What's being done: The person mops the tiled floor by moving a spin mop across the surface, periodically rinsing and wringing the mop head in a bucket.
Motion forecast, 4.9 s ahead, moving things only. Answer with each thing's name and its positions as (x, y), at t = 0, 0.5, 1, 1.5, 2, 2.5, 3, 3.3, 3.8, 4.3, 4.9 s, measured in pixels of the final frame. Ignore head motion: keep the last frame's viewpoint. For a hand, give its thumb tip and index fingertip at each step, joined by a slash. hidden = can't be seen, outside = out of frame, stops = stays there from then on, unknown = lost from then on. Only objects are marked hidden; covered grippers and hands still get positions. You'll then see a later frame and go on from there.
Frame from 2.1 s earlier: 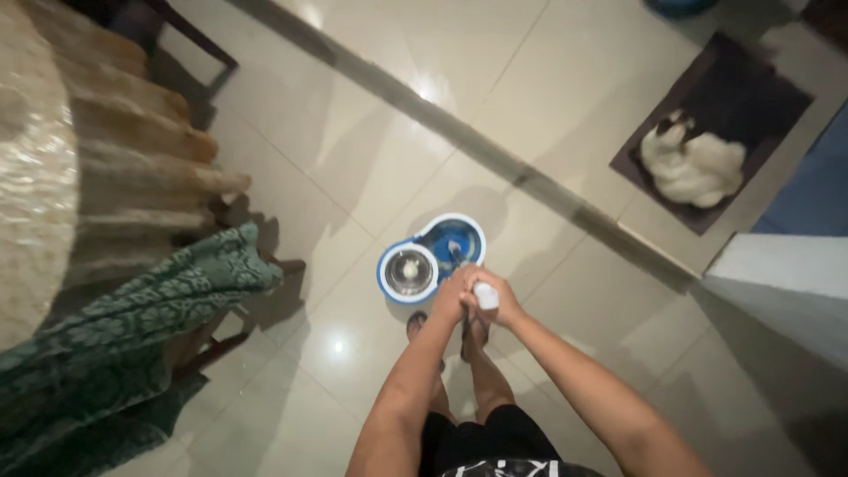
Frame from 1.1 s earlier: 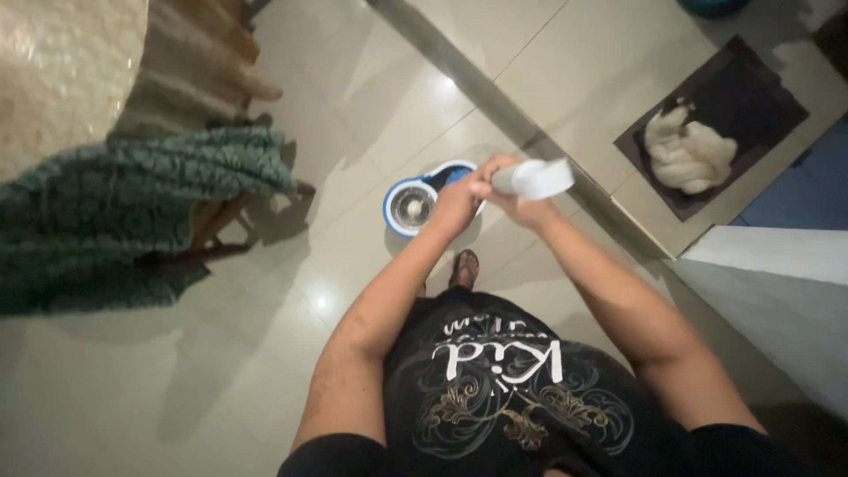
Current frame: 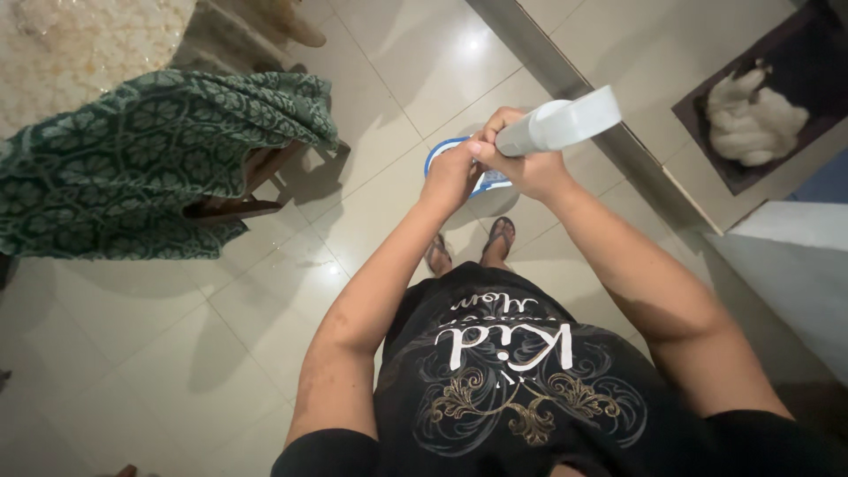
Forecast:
spin mop with white handle and blue head: (519, 136) (530, 139) (515, 191) (508, 200) (501, 207) (491, 204) (468, 198) (475, 196) (458, 176) (449, 188) (460, 205)
left hand: (484, 159)/(489, 140) (509, 162)/(512, 128) (499, 203)/(505, 177) (507, 205)/(509, 184) (509, 220)/(510, 202) (512, 228)/(507, 203) (507, 225)/(503, 200) (506, 220)/(507, 197) (515, 206)/(508, 173) (479, 201)/(482, 183) (482, 222)/(484, 199)
right hand: (472, 147)/(492, 150) (494, 138)/(514, 142) (494, 189)/(506, 194) (498, 210)/(509, 209) (497, 220)/(507, 222) (496, 219)/(508, 223) (499, 220)/(514, 222) (486, 212)/(501, 217) (508, 195)/(515, 190) (464, 204)/(473, 203) (461, 217)/(472, 217)

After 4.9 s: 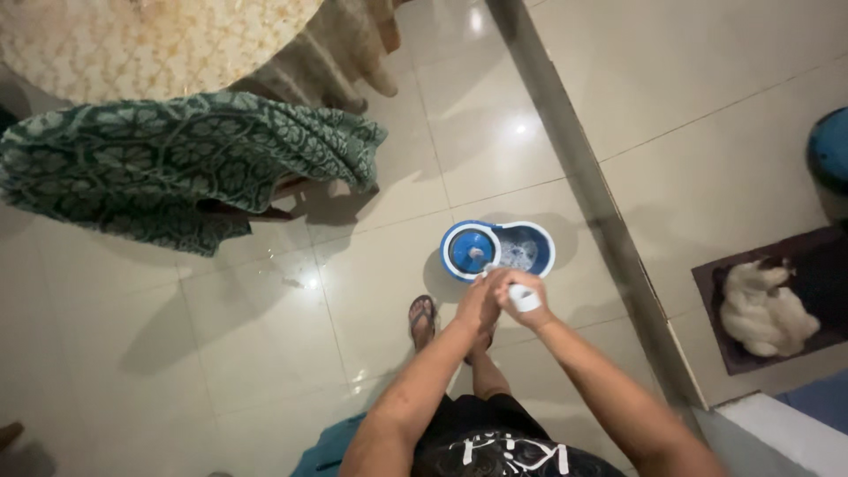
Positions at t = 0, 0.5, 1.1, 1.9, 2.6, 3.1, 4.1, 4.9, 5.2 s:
spin mop with white handle and blue head: (494, 270) (531, 276) (553, 292) (534, 286) (543, 299) (535, 301) (530, 259) (547, 259) (529, 264)
left hand: (505, 290)/(515, 270) (546, 313)/(553, 291) (559, 333)/(564, 304) (545, 324)/(551, 301) (558, 335)/(563, 313) (541, 328)/(548, 307) (539, 292)/(540, 271) (551, 293)/(555, 271) (534, 291)/(539, 272)
right hand: (496, 286)/(506, 290) (534, 298)/(544, 303) (568, 333)/(586, 344) (544, 310)/(557, 322) (561, 335)/(575, 346) (544, 325)/(555, 329) (537, 278)/(552, 285) (553, 276)/(563, 285) (530, 283)/(538, 285)

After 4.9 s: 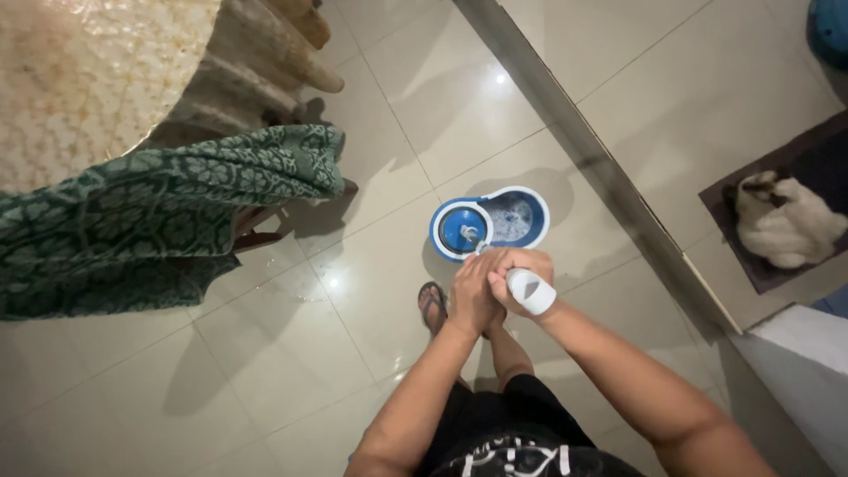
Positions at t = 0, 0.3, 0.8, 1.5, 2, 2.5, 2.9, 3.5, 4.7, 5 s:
spin mop with white handle and blue head: (486, 249) (477, 252) (491, 251) (498, 261) (506, 271) (466, 266) (465, 253) (449, 266) (473, 243) (482, 255)
left hand: (501, 279)/(501, 256) (490, 276)/(492, 256) (496, 277)/(494, 259) (505, 278)/(506, 256) (515, 301)/(519, 273) (472, 275)/(472, 252) (481, 271)/(479, 247) (473, 284)/(469, 257) (478, 264)/(483, 240) (494, 284)/(487, 258)
right hand: (489, 271)/(501, 278) (478, 275)/(486, 274) (485, 279)/(496, 282) (495, 281)/(506, 282) (522, 334)/(543, 334) (454, 290)/(465, 287) (469, 278)/(482, 282) (461, 287)/(480, 292) (473, 274)/(482, 273) (481, 287)/(493, 291)

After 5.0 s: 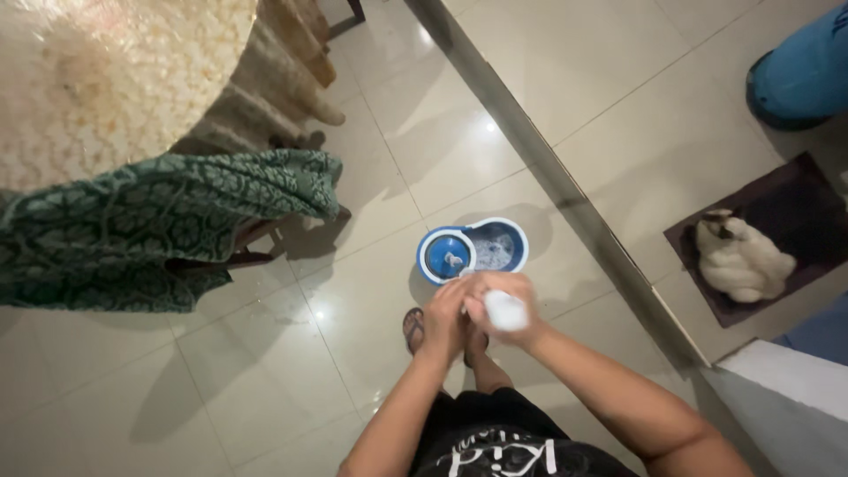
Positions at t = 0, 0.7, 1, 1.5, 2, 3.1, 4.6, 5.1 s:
spin mop with white handle and blue head: (469, 276) (461, 243) (452, 221) (444, 219) (433, 233) outside outside outside
left hand: (479, 306)/(473, 282) (457, 254)/(457, 232) (443, 228)/(442, 217) (420, 234)/(419, 217) (329, 221)/(330, 193) (361, 43)/(366, 14) outside outside
right hand: (468, 300)/(479, 304) (448, 254)/(456, 251) (430, 233)/(441, 228) (422, 219)/(432, 214) (415, 226)/(425, 231) outside outside outside

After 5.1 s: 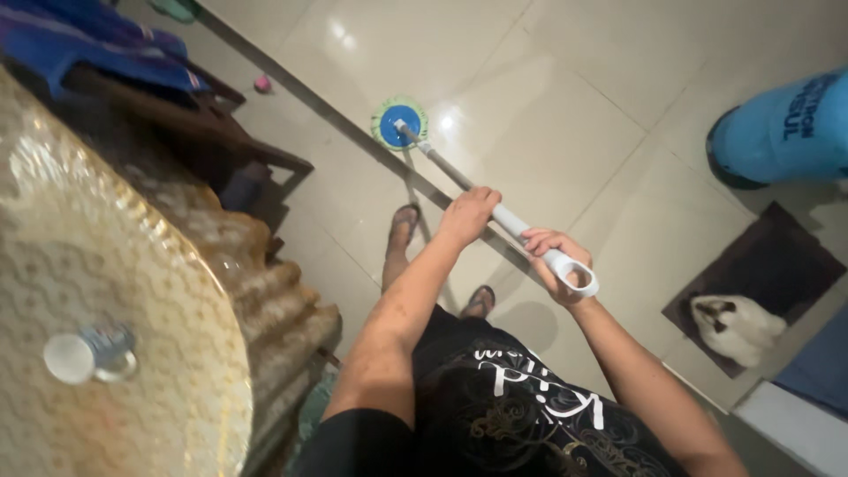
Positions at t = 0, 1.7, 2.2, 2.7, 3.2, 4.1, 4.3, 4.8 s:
spin mop with white handle and blue head: (485, 203) (468, 125) (441, 128) (446, 158) (568, 273) (554, 285) (517, 260) (519, 255)
left hand: (488, 211)/(494, 201) (480, 166)/(491, 155) (436, 154)/(451, 139) (439, 174)/(449, 169) (562, 282)/(563, 283) (544, 294)/(550, 294) (506, 267)/(515, 267) (512, 273)/(519, 270)
right hand: (529, 256)/(537, 252) (504, 211)/(503, 203) (457, 201)/(466, 190) (469, 235)/(475, 237) (616, 375)/(631, 375) (599, 387)/(612, 393) (548, 357)/(564, 358) (547, 366)/(554, 355)

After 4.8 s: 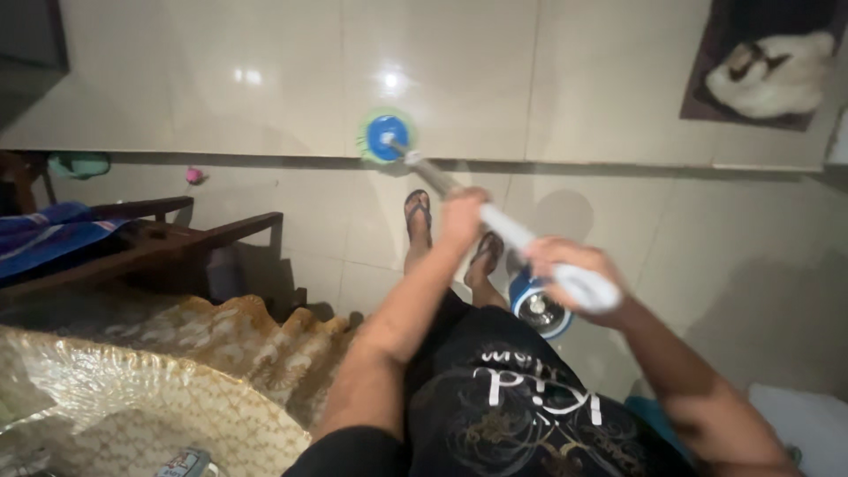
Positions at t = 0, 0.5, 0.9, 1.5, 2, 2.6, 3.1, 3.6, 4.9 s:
spin mop with white handle and blue head: (466, 199) (475, 192) (399, 158) (464, 157) (370, 17) outside (568, 78) (507, 92) outside
left hand: (483, 213)/(486, 206) (486, 201)/(489, 196) (415, 179)/(421, 167) (476, 181)/(479, 175) (380, 104)/(357, 63) (382, 107)/(362, 66) (532, 142)/(561, 90) (515, 128)/(527, 114) (361, 68)/(345, 35)
right hand: (543, 287)/(541, 274) (550, 259)/(554, 256) (457, 234)/(460, 229) (519, 244)/(519, 236) (407, 79)/(397, 78) outside (610, 173)/(619, 160) (562, 158)/(567, 124) (482, 19)/outside

